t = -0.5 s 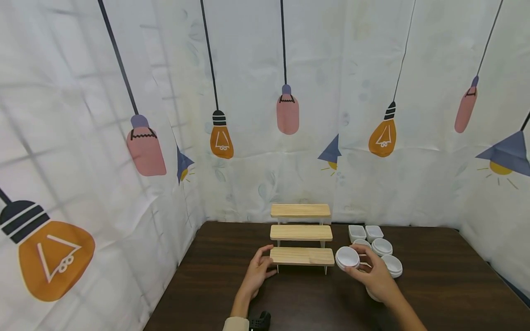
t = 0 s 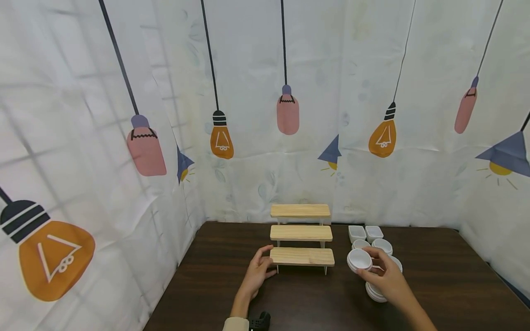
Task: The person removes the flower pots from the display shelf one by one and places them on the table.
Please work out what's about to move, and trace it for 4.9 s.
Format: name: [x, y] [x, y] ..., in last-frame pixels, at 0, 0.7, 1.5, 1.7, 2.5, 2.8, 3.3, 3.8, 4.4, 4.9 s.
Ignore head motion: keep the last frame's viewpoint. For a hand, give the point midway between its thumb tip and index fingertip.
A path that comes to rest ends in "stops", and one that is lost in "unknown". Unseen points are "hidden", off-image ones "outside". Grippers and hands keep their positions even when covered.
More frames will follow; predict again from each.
round white flower pot: [359, 260] [377, 263] [393, 270] [396, 271] [401, 279] [402, 282] [402, 284] stops
right hand: [354, 263] [373, 265] [389, 271] [392, 272] [397, 280] [399, 283] [398, 286] stops

